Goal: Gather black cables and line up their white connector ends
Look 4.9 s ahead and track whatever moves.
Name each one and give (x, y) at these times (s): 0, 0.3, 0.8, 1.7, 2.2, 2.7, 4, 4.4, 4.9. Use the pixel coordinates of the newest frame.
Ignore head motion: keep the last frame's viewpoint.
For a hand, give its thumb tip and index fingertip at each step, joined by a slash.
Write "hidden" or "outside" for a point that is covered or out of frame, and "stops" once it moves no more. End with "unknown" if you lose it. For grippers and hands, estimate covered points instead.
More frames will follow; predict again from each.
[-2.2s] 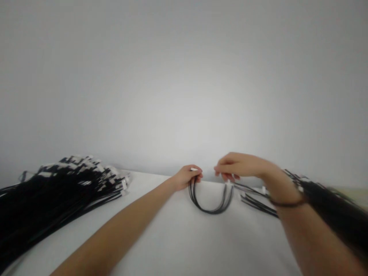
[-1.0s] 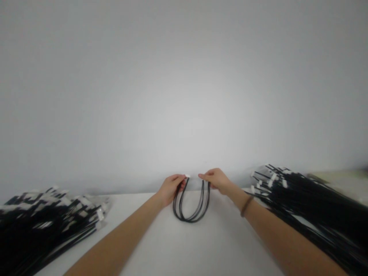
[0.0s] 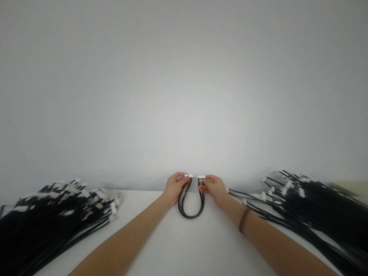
black cable with white connectors: (190, 217) (193, 218) (193, 217) (194, 218) (194, 218) (194, 218) (190, 214) (186, 208) (190, 196)
left hand: (189, 177)/(188, 176) (192, 179)/(189, 177) (193, 179)/(191, 177) (193, 179)/(191, 177) (193, 179)/(191, 177) (193, 178)/(191, 177) (188, 179)/(188, 178) (185, 176)/(188, 178) (180, 166)/(184, 168)
right hand: (201, 179)/(203, 179) (200, 180)/(202, 178) (199, 183)/(202, 179) (199, 187)/(201, 179) (200, 187)/(201, 180) (199, 186)/(201, 179) (204, 180)/(200, 187) (199, 187)/(195, 188) (203, 180)/(203, 179)

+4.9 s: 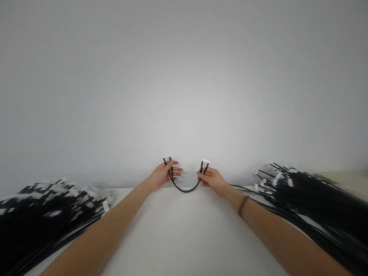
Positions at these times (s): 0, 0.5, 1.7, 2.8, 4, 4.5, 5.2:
black cable with white connectors: (186, 191) (188, 204) (188, 206) (185, 206) (197, 215) (198, 215) (217, 232)
left hand: (174, 162)/(179, 164) (188, 178)/(190, 182) (189, 178)/(190, 185) (176, 174)/(180, 176) (190, 190)/(194, 193) (190, 190)/(194, 192) (190, 219)/(210, 217)
right hand: (198, 174)/(198, 173) (194, 179)/(194, 178) (192, 184)/(192, 183) (193, 186)/(193, 183) (191, 188)/(194, 185) (191, 188)/(195, 185) (193, 187)/(192, 183)

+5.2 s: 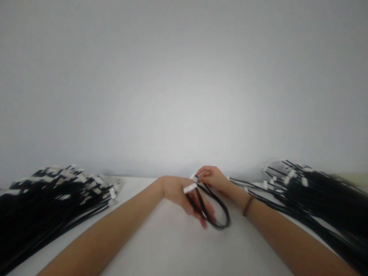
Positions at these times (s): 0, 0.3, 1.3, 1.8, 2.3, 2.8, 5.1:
black cable with white connectors: (223, 226) (229, 234) (197, 241) (194, 240) (194, 239) (194, 239) (180, 222)
left hand: (196, 212)/(216, 211) (204, 190)/(211, 197) (197, 174)/(200, 175) (194, 173)/(198, 172) (194, 171)/(198, 173) (194, 174)/(195, 174) (186, 164)/(187, 166)
right hand: (199, 180)/(197, 175) (203, 172)/(200, 168) (202, 173)/(205, 176) (201, 176)/(200, 175) (200, 179)/(201, 177) (200, 179)/(201, 177) unknown

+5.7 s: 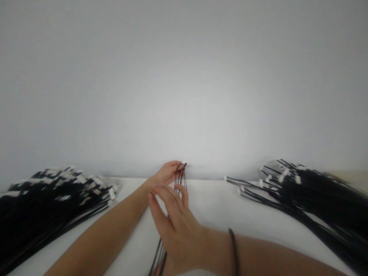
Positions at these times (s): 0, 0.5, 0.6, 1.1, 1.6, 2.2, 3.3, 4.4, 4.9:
black cable with white connectors: (167, 222) (164, 220) (165, 220) (164, 221) (161, 204) outside hidden hidden hidden
black cable with white connectors: hidden hidden hidden hidden hidden hidden (335, 241) (258, 180) (172, 242)
black cable with white connectors: hidden hidden hidden hidden hidden hidden (365, 250) (315, 194) (164, 237)
left hand: (185, 165)/(185, 166) (172, 160)/(172, 162) (173, 160)/(172, 161) (172, 160)/(172, 161) (161, 155)/(164, 152) (36, 122)/(38, 141) (275, 208)/(278, 207) (231, 140)/(233, 140) (194, 183)/(198, 169)
right hand: (141, 257)/(148, 199) (142, 273)/(163, 181) (143, 275)/(163, 182) (144, 269)/(160, 184) (168, 205)/(173, 175) (173, 207)/(167, 189) unknown

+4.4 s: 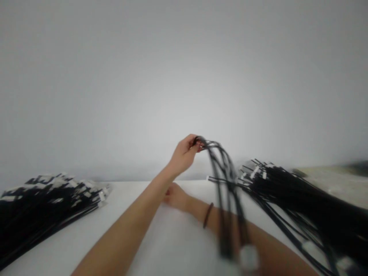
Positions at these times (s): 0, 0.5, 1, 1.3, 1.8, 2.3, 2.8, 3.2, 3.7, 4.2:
black cable with white connectors: (221, 176) (156, 234) (158, 250) (158, 249) (158, 247) (159, 247) (138, 247) (173, 213) (177, 210) (179, 204)
black cable with white connectors: (232, 180) (147, 227) (138, 237) (136, 236) (133, 234) (132, 233) (125, 245) (140, 218) stops
left hand: (201, 145)/(204, 146) (177, 183)/(181, 171) (179, 181)/(179, 185) (175, 179)/(174, 183) (170, 179)/(168, 182) (168, 180)/(168, 182) (167, 192)/(164, 195) (156, 203)/(159, 193) (138, 248)/(144, 227) (139, 208)/(149, 196)
right hand: (159, 190)/(156, 193) (185, 167)/(180, 171) (176, 175)/(173, 178) (177, 178)/(174, 177) (173, 187)/(175, 181) (174, 184)/(176, 180) (179, 176)/(179, 173) (195, 164)/(196, 164) (200, 164)/(201, 165) (196, 162)/(195, 163)

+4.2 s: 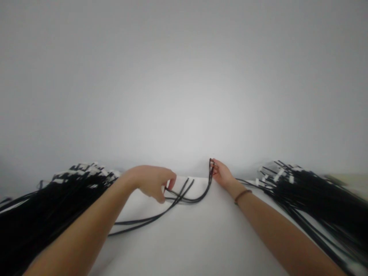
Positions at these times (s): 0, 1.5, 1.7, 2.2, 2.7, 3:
black cable with white connectors: (198, 199) (191, 202) stops
left hand: (163, 199)/(171, 189) (192, 178)/(191, 167) (192, 177)/(190, 168) (193, 177)/(188, 172) (194, 174)/(195, 174) (194, 173)/(195, 174)
right hand: (213, 160)/(212, 161) (198, 179)/(201, 171) (198, 180)/(200, 171) (198, 180)/(196, 174) (197, 178)/(194, 172) (197, 177)/(194, 172)

